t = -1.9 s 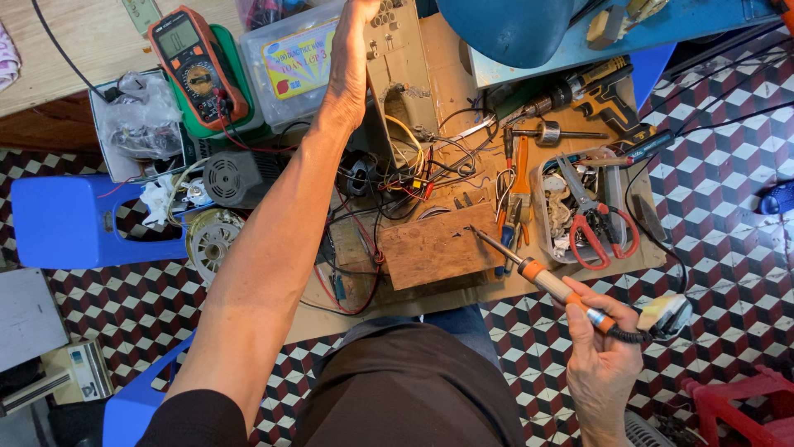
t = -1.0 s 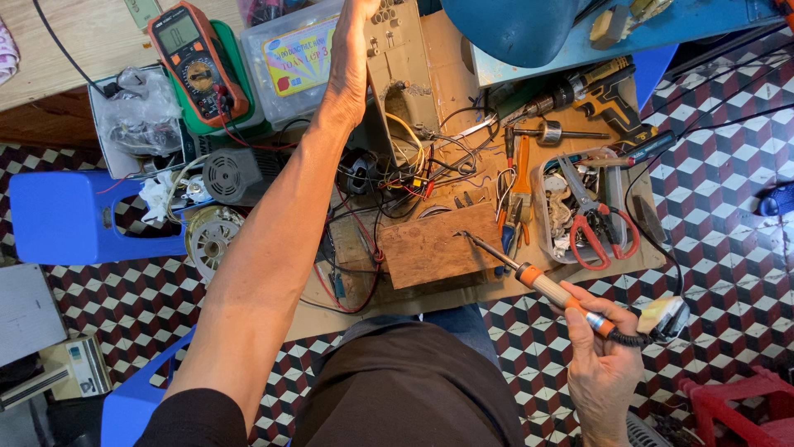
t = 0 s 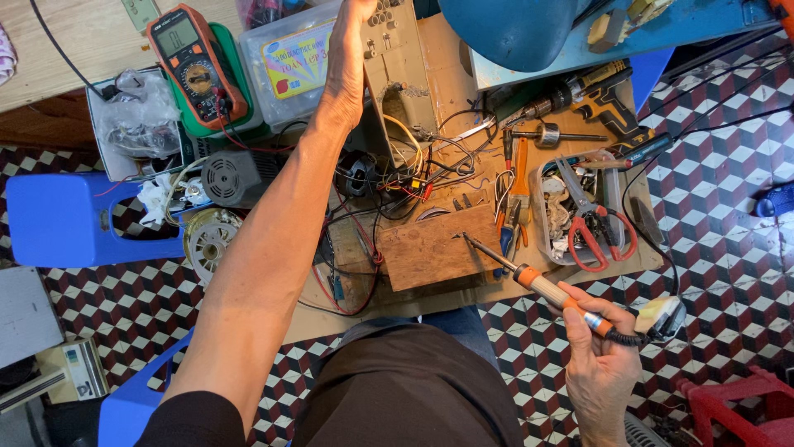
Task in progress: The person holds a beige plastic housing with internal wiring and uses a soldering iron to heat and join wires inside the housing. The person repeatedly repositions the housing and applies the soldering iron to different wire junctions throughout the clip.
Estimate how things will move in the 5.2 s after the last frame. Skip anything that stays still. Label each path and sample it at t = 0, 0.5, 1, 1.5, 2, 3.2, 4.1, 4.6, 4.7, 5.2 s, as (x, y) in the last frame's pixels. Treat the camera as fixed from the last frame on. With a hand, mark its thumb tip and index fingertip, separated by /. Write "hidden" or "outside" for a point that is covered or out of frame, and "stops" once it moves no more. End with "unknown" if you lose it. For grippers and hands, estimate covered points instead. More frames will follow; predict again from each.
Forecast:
orange and beige soldering iron: (546, 289) (566, 273) (583, 263) (567, 266) (571, 269) (560, 275) (555, 284) (556, 274) (551, 273) (550, 270)
left hand: (360, 11)/(378, 16) (367, 7)/(387, 7) (365, 5)/(385, 1) (366, 2)/outside (368, 4)/outside (365, 5)/outside (360, 8)/outside stops
right hand: (572, 316)/(581, 305) (601, 279)/(592, 277) (626, 267)/(615, 266) (608, 273)/(601, 272) (613, 276)/(606, 277) (594, 295)/(603, 288) (592, 298)/(599, 291) (592, 299)/(599, 287) (587, 299)/(590, 286) (588, 299)/(586, 286)

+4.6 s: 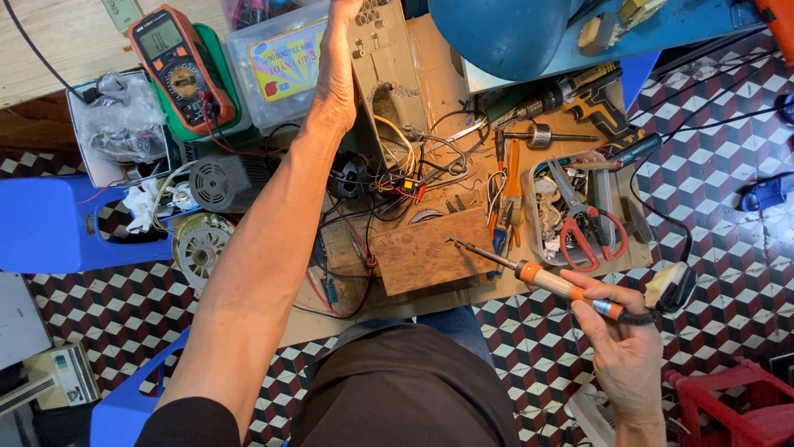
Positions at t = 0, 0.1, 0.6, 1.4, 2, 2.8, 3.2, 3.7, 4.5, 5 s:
orange and beige soldering iron: (547, 281) (543, 280) (542, 277) (546, 286) (556, 283) (555, 287) (560, 289) (568, 238) (511, 154) (508, 142)
beige plastic housing with wiring: (385, 75) (384, 75) (385, 75) (384, 77) (388, 77) (386, 75) (385, 75) (393, 69) (390, 57) (392, 52)
left hand: (347, 12)/(367, 1) (347, 13)/(365, 0) (345, 15)/(363, 0) (344, 18)/(361, 7) (350, 16)/(370, 5) (348, 17)/(366, 7) (344, 14)/(365, 1) (365, 9)/(384, 5) (369, 1)/outside outside
right hand: (582, 305)/(589, 294) (577, 306)/(580, 293) (579, 306)/(577, 293) (584, 306)/(589, 293) (594, 295)/(596, 289) (592, 300)/(593, 296) (599, 304)/(602, 297) (607, 253)/(610, 245) (544, 161)/(551, 151) (543, 143)/(546, 136)

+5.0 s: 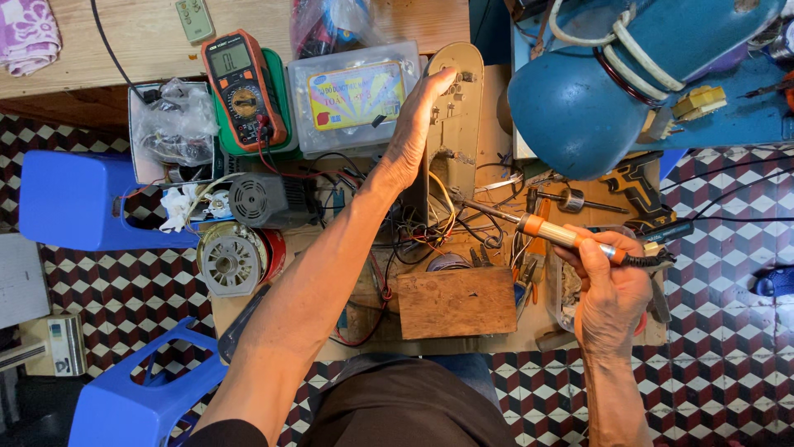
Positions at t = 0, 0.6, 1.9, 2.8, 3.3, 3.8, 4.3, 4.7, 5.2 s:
orange and beige soldering iron: (553, 233) (559, 206) (569, 201) (575, 211) (580, 211) (580, 212) (573, 217) (581, 212) (577, 207)
beige plastic housing with wiring: (452, 127) (458, 123) (476, 134) (483, 134) stops
left hand: (440, 80)/(456, 70) (457, 73)/(470, 64) (493, 83)/(499, 75) (500, 84)/(517, 84) (504, 83)/(525, 76) stops
right hand: (589, 243)/(593, 235) (597, 207)/(598, 201) (609, 196)/(606, 197) (617, 205)/(618, 208) (621, 206)/(622, 208) (621, 209)/(620, 212) (612, 211)/(606, 214) (625, 207)/(624, 211) (617, 197)/(613, 199)

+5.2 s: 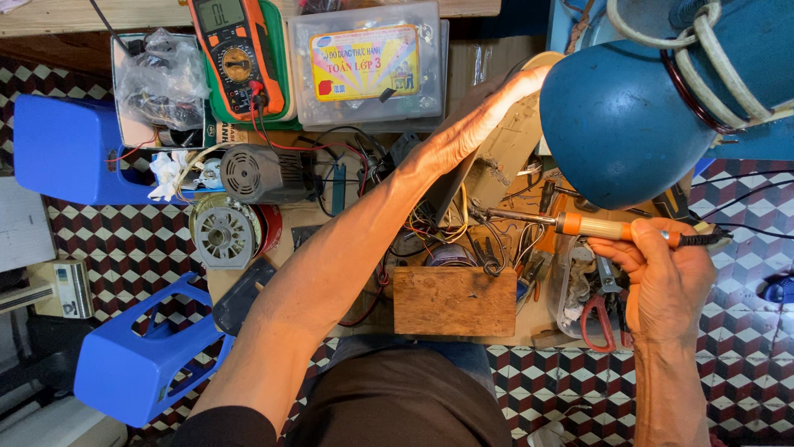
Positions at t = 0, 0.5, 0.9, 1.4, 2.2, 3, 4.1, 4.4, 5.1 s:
right hand: (643, 223)/(638, 224) (652, 226)/(651, 233) (649, 227)/(643, 233) (652, 212)/(643, 216) (660, 212)/(649, 218) (652, 222)/(639, 230) (646, 221)/(629, 233) (647, 221)/(631, 231) (650, 224)/(639, 228)

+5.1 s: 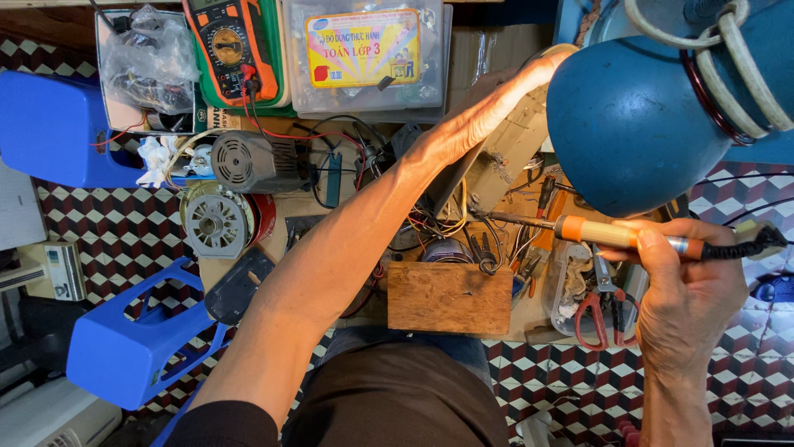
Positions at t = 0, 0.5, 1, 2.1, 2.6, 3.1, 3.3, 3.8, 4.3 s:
orange and beige soldering iron: (598, 232) (568, 237) (584, 244) (597, 228) (607, 233) (603, 224) (608, 223) (605, 223) (598, 219)
right hand: (650, 231)/(638, 235) (601, 247)/(615, 241) (629, 257)/(641, 249) (650, 223)/(641, 228) (661, 230)/(659, 242) (658, 219)/(654, 225) (663, 219)/(659, 226) (658, 217)/(650, 221) (649, 215)/(641, 219)

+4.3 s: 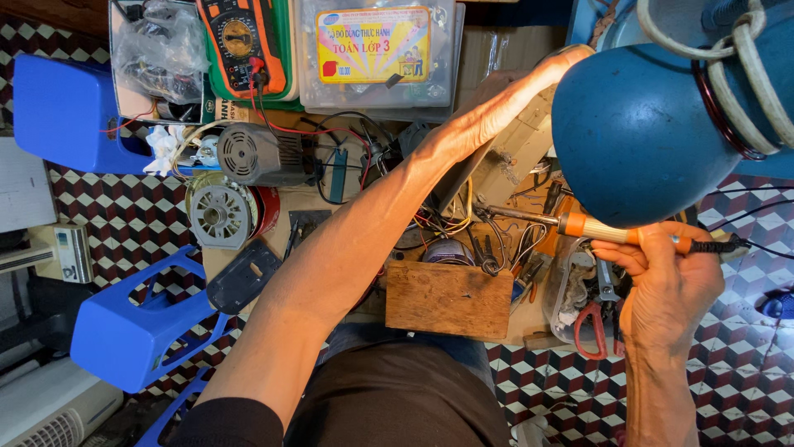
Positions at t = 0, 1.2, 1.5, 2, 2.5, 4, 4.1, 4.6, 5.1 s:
orange and beige soldering iron: (598, 228) (607, 231) (599, 231) (601, 223) (611, 232) (598, 262) (601, 261) (600, 261) (590, 264)
right hand: (651, 226)/(642, 230) (657, 230)/(651, 239) (652, 230)/(647, 234) (655, 225)/(649, 226) (670, 230)/(663, 232) (656, 274)/(649, 279) (660, 269)/(647, 279) (660, 269)/(654, 274) (639, 277)/(631, 281)

